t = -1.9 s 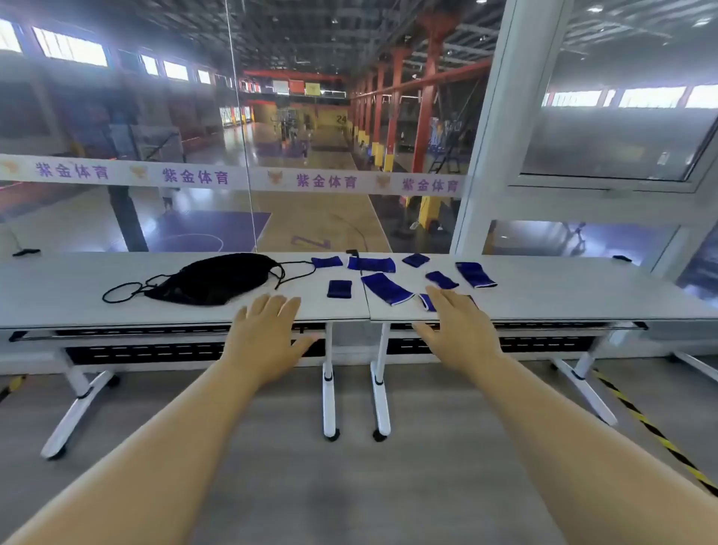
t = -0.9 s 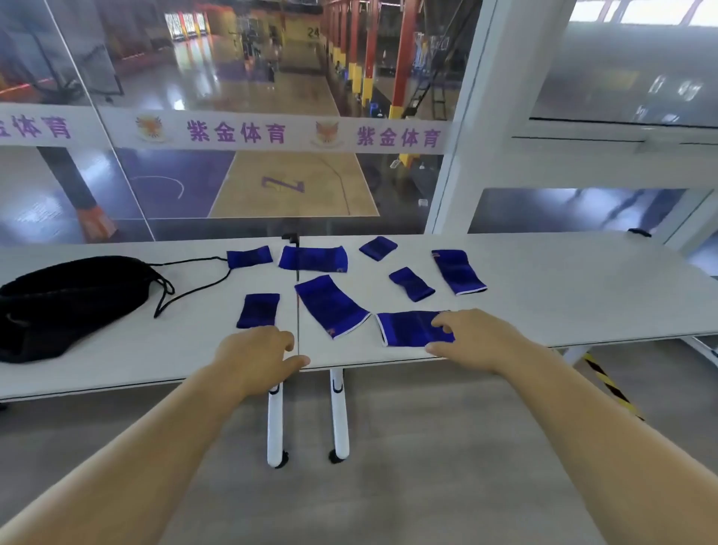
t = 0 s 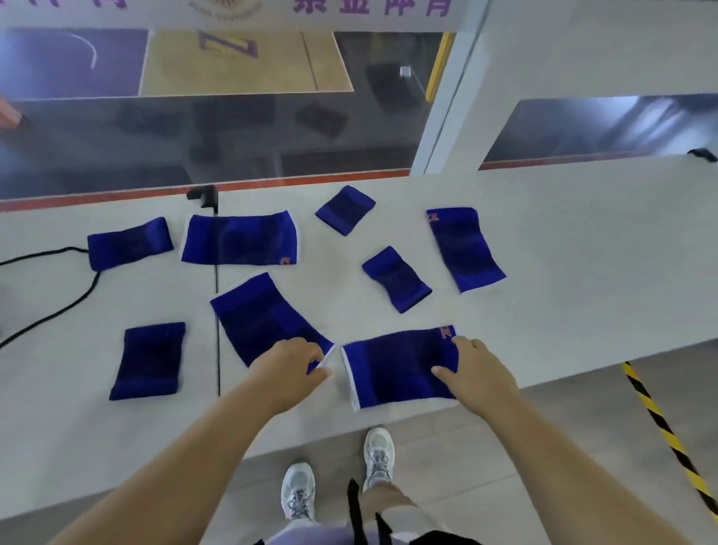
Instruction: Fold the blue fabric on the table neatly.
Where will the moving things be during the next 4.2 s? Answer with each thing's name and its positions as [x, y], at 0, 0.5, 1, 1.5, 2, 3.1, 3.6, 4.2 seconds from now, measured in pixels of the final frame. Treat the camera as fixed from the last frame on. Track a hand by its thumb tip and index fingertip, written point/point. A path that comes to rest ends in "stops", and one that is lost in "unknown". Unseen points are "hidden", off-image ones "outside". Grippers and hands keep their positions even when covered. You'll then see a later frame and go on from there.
blue sleeve with white trim: [402, 366] [414, 369] [432, 363] [440, 301] [483, 260] [461, 264] [474, 250] [484, 252]
blue sleeve with white trim: [464, 248] [464, 248] [464, 248] [464, 248] [464, 248] [464, 248] [482, 245] [490, 252]
left hand: [331, 362]/[321, 363] [389, 361]/[375, 333] [409, 364]/[398, 359] [436, 269]/[443, 275] [461, 229]/[468, 221] [455, 247]/[450, 244] [455, 227]/[445, 225] [475, 235]/[475, 231]
right hand: [433, 365]/[452, 342] [451, 369]/[456, 328] [470, 339]/[469, 328] [478, 292]/[489, 280] [506, 225]/[504, 226] [470, 245]/[477, 239] [491, 224]/[504, 213] [507, 233]/[500, 229]

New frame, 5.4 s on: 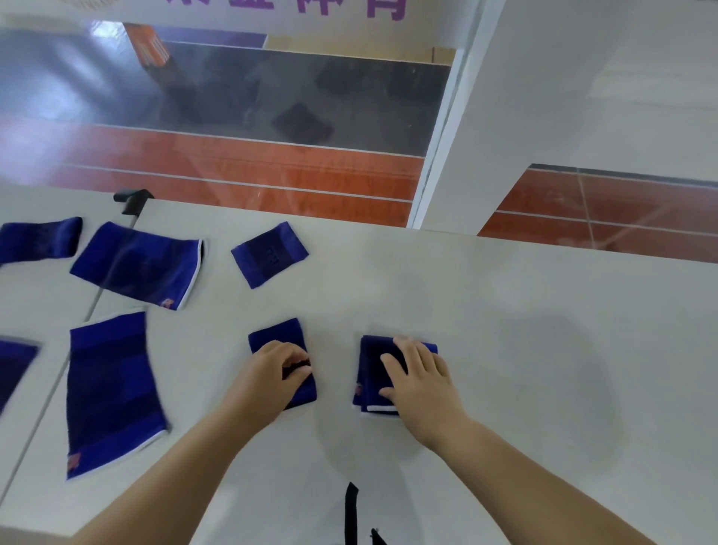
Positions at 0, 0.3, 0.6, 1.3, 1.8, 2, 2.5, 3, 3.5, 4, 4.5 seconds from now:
blue sleeve with white trim: [389, 373] [390, 374] [411, 371] stops
blue sleeve with white trim: [379, 393] [371, 397] [413, 401] stops
narrow blue fabric band: [283, 360] [283, 366] [266, 369] [240, 357] [152, 327] [136, 329] [97, 279] [89, 265] [103, 282] [180, 335] [195, 351]
narrow blue fabric band: [39, 239] [39, 239] [39, 239] [39, 239] [39, 239] [39, 239] [39, 239] [60, 240] [13, 230] [65, 311] [152, 352]
left hand: [307, 365]/[308, 357] [274, 376]/[256, 340] [249, 373]/[240, 341] [161, 360]/[166, 347] [50, 376]/[56, 369] [34, 372]/[39, 373] outside/[5, 278] [37, 243]/[46, 224] outside/[0, 222] [59, 308]/[47, 302] [137, 335]/[136, 331]
right hand: [383, 412]/[391, 373] [361, 377]/[367, 356] [311, 369]/[320, 349] [242, 348]/[251, 345] [137, 321]/[134, 312] [118, 321]/[114, 310] [67, 269]/[72, 261] [58, 251]/[62, 252] [67, 268]/[75, 266] [152, 326]/[147, 314] [184, 350]/[177, 335]

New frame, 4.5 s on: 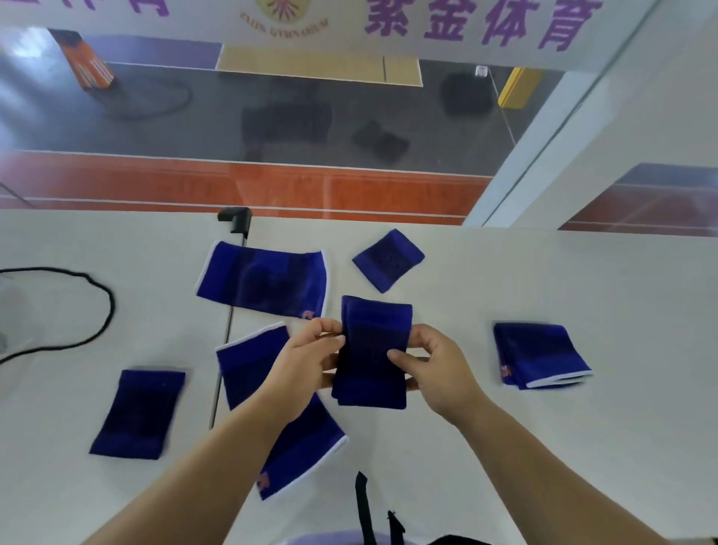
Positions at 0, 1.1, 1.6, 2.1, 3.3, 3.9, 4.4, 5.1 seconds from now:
narrow blue fabric band: [374, 353] [423, 361] [430, 381] [443, 373] [470, 360] stops
narrow blue fabric band: [366, 353] [424, 365] [431, 386] [444, 384] [474, 370] stops
short blue wristband: [388, 261] [388, 261] [388, 261] [388, 261] [388, 261] [395, 276] [305, 338] [239, 355]
short blue wristband: [139, 414] [139, 414] [139, 414] [139, 414] [139, 414] [139, 414] [139, 414] [160, 416]
left hand: [342, 339]/[351, 334] [415, 374]/[414, 331] [421, 372]/[422, 364] [401, 359]/[396, 352] [339, 335]/[338, 337] [298, 328]/[299, 331] [205, 383]/[204, 383] [127, 407]/[122, 402]
right hand: [391, 348]/[387, 334] [436, 373]/[431, 332] [446, 370]/[443, 361] [458, 354]/[457, 346] [410, 276]/[418, 261] [415, 283]/[423, 270] [321, 335]/[311, 332] [258, 346]/[240, 344]

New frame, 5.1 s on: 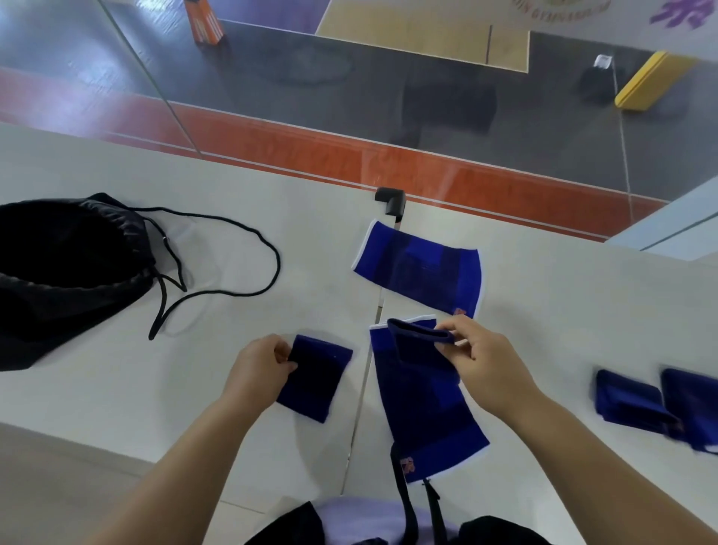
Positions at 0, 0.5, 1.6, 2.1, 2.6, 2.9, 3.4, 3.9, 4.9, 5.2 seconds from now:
short blue wristband: [423, 345] [430, 359] [450, 334] [508, 348] [570, 389] [581, 388] [574, 379] stops
short blue wristband: [315, 376] [358, 328] [443, 341] [499, 357] [557, 397] [570, 397] [559, 386] [562, 386] [568, 386] [568, 386]
large blue sleeve with white trim: [427, 405] [427, 405] [427, 405] [427, 405] [427, 405] [427, 405] [427, 405] [427, 405] [370, 362] [356, 350]
large blue sleeve with white trim: [420, 269] [420, 269] [420, 269] [420, 269] [420, 269] [420, 269] [420, 269] [420, 269] [428, 271] [449, 276]
left hand: [291, 361]/[290, 357] [336, 322]/[352, 311] [424, 321]/[419, 300] [479, 359]/[484, 319] [536, 369]/[535, 366] [525, 365]/[518, 354] [516, 351]/[510, 343] [437, 361]/[429, 346] [354, 337]/[347, 298] [339, 319]/[344, 316]
right hand: [439, 340]/[427, 335] [451, 342]/[440, 331] [466, 336]/[489, 292] [508, 372]/[509, 329] [570, 380]/[569, 384] [580, 375]/[583, 383] [556, 377]/[560, 392] [548, 350]/[543, 344] [472, 312]/[482, 316] [513, 313]/[500, 295]

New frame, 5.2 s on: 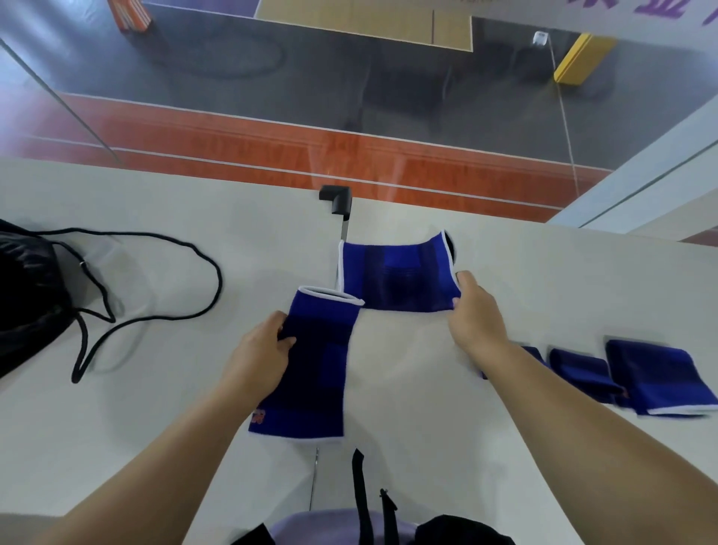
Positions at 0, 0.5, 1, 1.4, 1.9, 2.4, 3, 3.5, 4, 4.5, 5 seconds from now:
large blue sleeve with white trim: [310, 364] [260, 341] [292, 339] [331, 346] [340, 333] [381, 330] [385, 359] [433, 372] [411, 370] [407, 351] [418, 250]
large blue sleeve with white trim: [399, 275] [369, 319] [416, 379] [452, 411] [452, 411] [452, 411] [452, 411] [452, 411] [434, 370] [428, 357] [512, 266]
left hand: [290, 333]/[295, 329] [250, 301]/[260, 295] [285, 306]/[290, 296] [312, 343]/[339, 297] [335, 302]/[318, 327] [392, 375]/[374, 312] [384, 304]/[402, 308] [393, 343]/[390, 347] [367, 342]/[362, 338] [361, 325]/[359, 321] [370, 259]/[377, 222]
right hand: [465, 305]/[452, 288] [428, 327]/[402, 326] [397, 312]/[405, 286] [347, 397]/[335, 322] [395, 324]/[385, 337] [418, 320]/[402, 312] [422, 350]/[406, 331] [450, 340]/[446, 333] [419, 327]/[426, 322] [419, 319]/[418, 309] [462, 266]/[467, 255]

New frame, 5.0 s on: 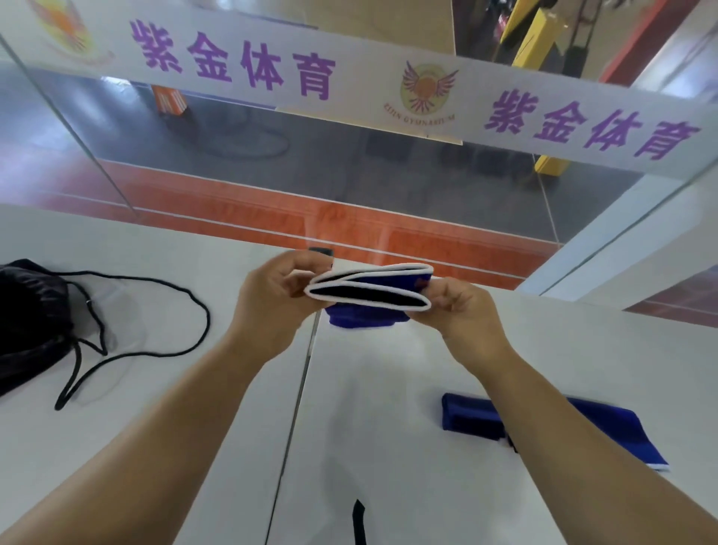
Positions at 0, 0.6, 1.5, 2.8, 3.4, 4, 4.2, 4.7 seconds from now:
blue sleeve with white trim: [619, 433] [619, 433] [619, 433] [619, 433] [619, 433] [619, 433] [667, 482] outside
blue sleeve with white trim: hidden hidden hidden hidden hidden [616, 475] [614, 485] [653, 468]
large blue sleeve with white trim: [368, 296] [356, 396] [354, 387] [435, 424] [673, 460] [610, 437] [606, 447] [651, 443]
large blue sleeve with white trim: [370, 284] [357, 398] [354, 381] [467, 430] outside [704, 460] [697, 469] outside
left hand: [331, 302]/[333, 271] [334, 336]/[324, 309] [323, 390]/[318, 384] [410, 397]/[414, 388] [557, 426]/[561, 428] [556, 437]/[553, 422] [550, 441]/[548, 428] [555, 441]/[545, 423]
right hand: [408, 313]/[409, 303] [400, 365]/[411, 348] [383, 393]/[389, 385] [454, 417]/[458, 396] [699, 453]/[697, 437] [626, 436]/[614, 406] [624, 448]/[612, 425] [680, 453]/[674, 434]

